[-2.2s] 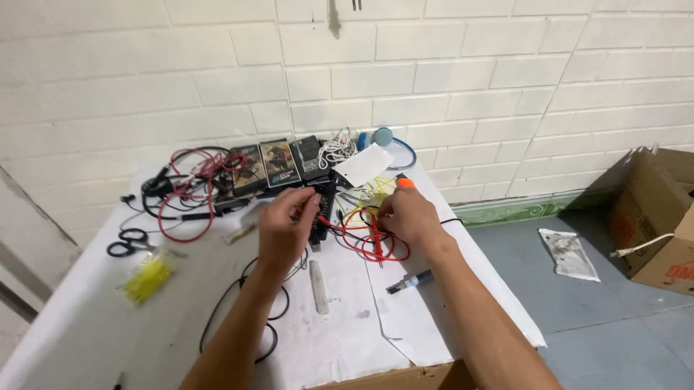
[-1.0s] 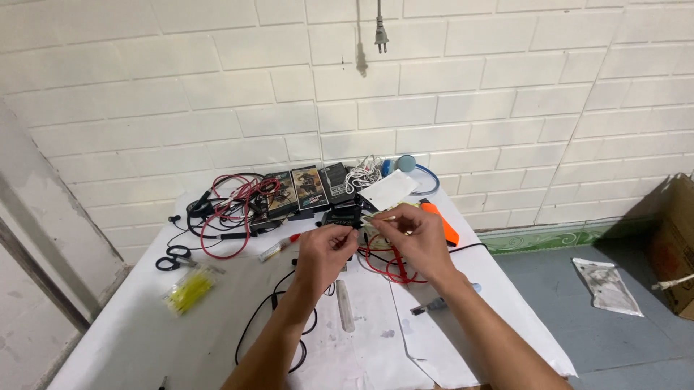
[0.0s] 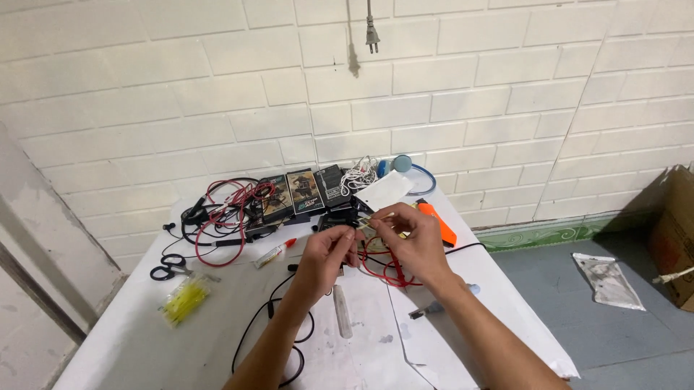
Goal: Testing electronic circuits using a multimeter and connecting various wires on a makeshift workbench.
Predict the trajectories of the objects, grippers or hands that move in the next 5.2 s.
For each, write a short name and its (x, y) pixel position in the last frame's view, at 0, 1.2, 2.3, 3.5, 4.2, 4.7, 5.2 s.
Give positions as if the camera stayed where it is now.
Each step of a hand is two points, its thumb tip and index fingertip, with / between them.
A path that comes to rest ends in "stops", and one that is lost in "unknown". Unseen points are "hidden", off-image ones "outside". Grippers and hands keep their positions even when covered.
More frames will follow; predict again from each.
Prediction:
black wired earphones: (278, 288) (278, 289) (327, 287) (327, 291) (327, 289) (325, 292) (327, 285)
left hand: (351, 234)/(362, 240) (353, 234)/(364, 243) (350, 232)/(357, 226) stops

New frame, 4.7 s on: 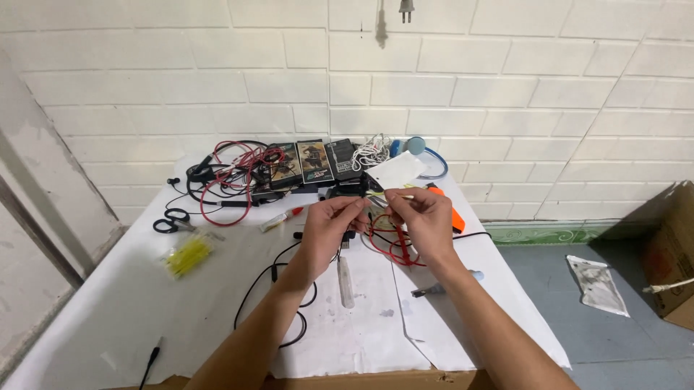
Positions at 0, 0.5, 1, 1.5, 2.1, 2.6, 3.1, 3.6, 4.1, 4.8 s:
yellow cotton swab: (390, 195) (387, 201) (387, 192) (389, 198) (384, 197) (386, 200) (383, 201) (375, 209) (372, 210) (363, 214)
left hand: (362, 202)/(368, 201) (360, 200)/(368, 198) (359, 202)/(368, 199) (358, 203)/(364, 198) (367, 209)/(374, 210) (366, 208)/(373, 208) (365, 207)/(372, 209) (358, 201)/(365, 206) (350, 197)/(359, 200) (338, 200)/(351, 207)
right hand: (391, 198)/(387, 194) (384, 201)/(381, 196) (402, 188)/(392, 187) (396, 185)/(385, 189) (386, 199)/(382, 196) (387, 200)/(382, 200) (382, 202)/(377, 205) (377, 212)/(374, 206) (378, 215)/(373, 207) (376, 219)/(370, 216)

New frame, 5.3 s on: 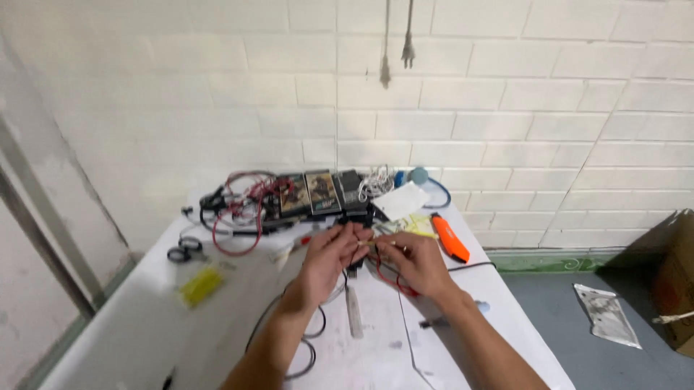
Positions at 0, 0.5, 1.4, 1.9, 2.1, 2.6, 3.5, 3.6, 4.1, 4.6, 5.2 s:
black wired earphones: (342, 286) (338, 287) (349, 270) (347, 266) (343, 256) (345, 258) (340, 279) (336, 283) (344, 263) (342, 264) (346, 273)
yellow cotton swab: (370, 243) (371, 246) (366, 238) (353, 257) (353, 266) (349, 281) (366, 244) (364, 243) (369, 236) (373, 238) (370, 260)
left hand: (352, 222)/(361, 228) (356, 226)/(360, 221) (330, 206)/(370, 205) (301, 203)/(351, 193) (280, 203)/(339, 190) (310, 197)/(339, 200) (360, 233)/(339, 202) (351, 215)/(361, 196) (318, 196)/(358, 196) (294, 195)/(362, 192) (277, 200)/(348, 188)
right hand: (383, 250)/(377, 244) (382, 251)/(376, 245) (377, 246)/(371, 238) (364, 265)/(357, 257) (364, 270)/(358, 264) (362, 283)/(352, 282) (375, 247)/(369, 241) (371, 245)/(364, 240) (381, 243)/(378, 235) (387, 244)/(379, 237) (385, 259)/(375, 256)

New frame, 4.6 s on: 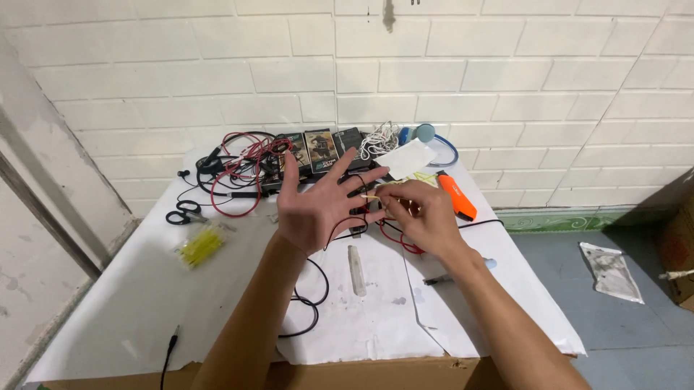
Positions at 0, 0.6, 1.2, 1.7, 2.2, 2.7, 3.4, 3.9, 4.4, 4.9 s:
black wired earphones: (338, 223) (343, 233) (316, 239) (319, 260) (314, 266) (307, 268) stops
yellow cotton swab: (371, 196) (368, 219) (362, 213) (359, 214) (380, 186) (369, 204) (373, 209) (368, 206) (364, 204) (367, 218)
left hand: (284, 150)/(359, 147) (266, 156)/(343, 144) (246, 153)/(315, 126) (349, 208)/(326, 133) (358, 185)/(362, 164) (350, 183)/(356, 172) (348, 192)/(354, 173) (348, 182)/(354, 168) (344, 182)/(352, 166) (333, 173)/(341, 159)
right hand: (386, 202)/(378, 194) (383, 218)/(374, 214) (379, 224)/(372, 214) (371, 218)/(364, 217) (386, 191)/(380, 192) (381, 200)/(378, 196) (385, 205)/(381, 200) (384, 202)/(378, 199) (380, 207)/(373, 203) (381, 221)/(375, 213)

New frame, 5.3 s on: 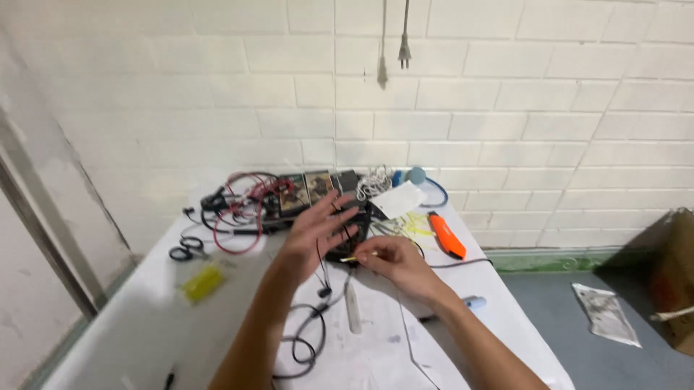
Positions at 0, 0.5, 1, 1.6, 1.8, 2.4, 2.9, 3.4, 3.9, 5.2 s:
black wired earphones: (320, 308) (334, 311) (331, 303) (322, 301) (319, 303) (319, 304) (319, 308) (311, 308) (311, 304) (332, 303)
yellow cotton swab: (349, 259) (358, 262) (358, 253) (374, 230) (373, 234) (385, 227) (379, 236) (373, 243) (376, 247) (350, 256)
left hand: (339, 218)/(332, 193) (344, 221)/(352, 210) (352, 215)/(359, 200) (331, 201)/(361, 195) (330, 200)/(368, 197) (326, 200)/(369, 199) (338, 215)/(369, 202) (348, 223)/(371, 206) (345, 226)/(372, 204) (349, 209)/(367, 234)
right hand: (361, 262)/(354, 256) (365, 260)/(360, 259) (367, 257)/(363, 254) (377, 236)/(378, 226) (375, 240)/(374, 229) (388, 231)/(386, 223) (385, 241)/(379, 233) (378, 248)/(375, 241) (379, 252)/(375, 247) (360, 260)/(357, 253)

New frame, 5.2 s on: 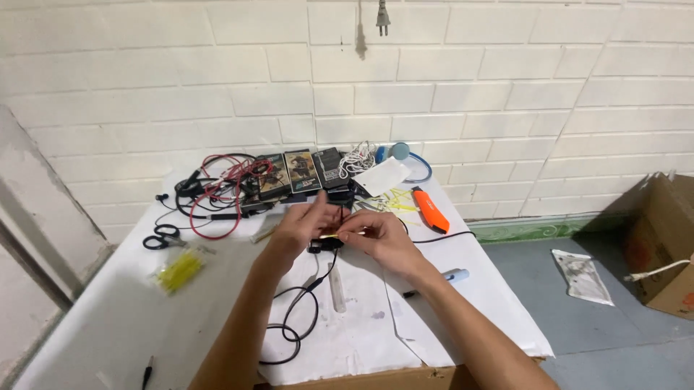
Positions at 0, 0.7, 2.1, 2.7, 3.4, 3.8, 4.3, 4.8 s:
yellow cotton swab: (331, 236) (361, 205) (348, 231) (345, 232) (350, 226) (347, 226) (336, 248) (338, 253)
left hand: (328, 187)/(348, 213) (348, 231)/(357, 195) (332, 195)/(347, 199) (309, 177)/(353, 182) (336, 203)/(343, 183) (343, 202)/(332, 177) (303, 176)/(315, 171) (255, 166)/(304, 159)
right hand: (341, 240)/(338, 233) (368, 213)/(363, 205) (359, 237)/(353, 237) (356, 239)/(352, 232) (362, 233)/(355, 228) (361, 228)/(356, 222) (351, 250)/(345, 247) (346, 255)/(340, 253)

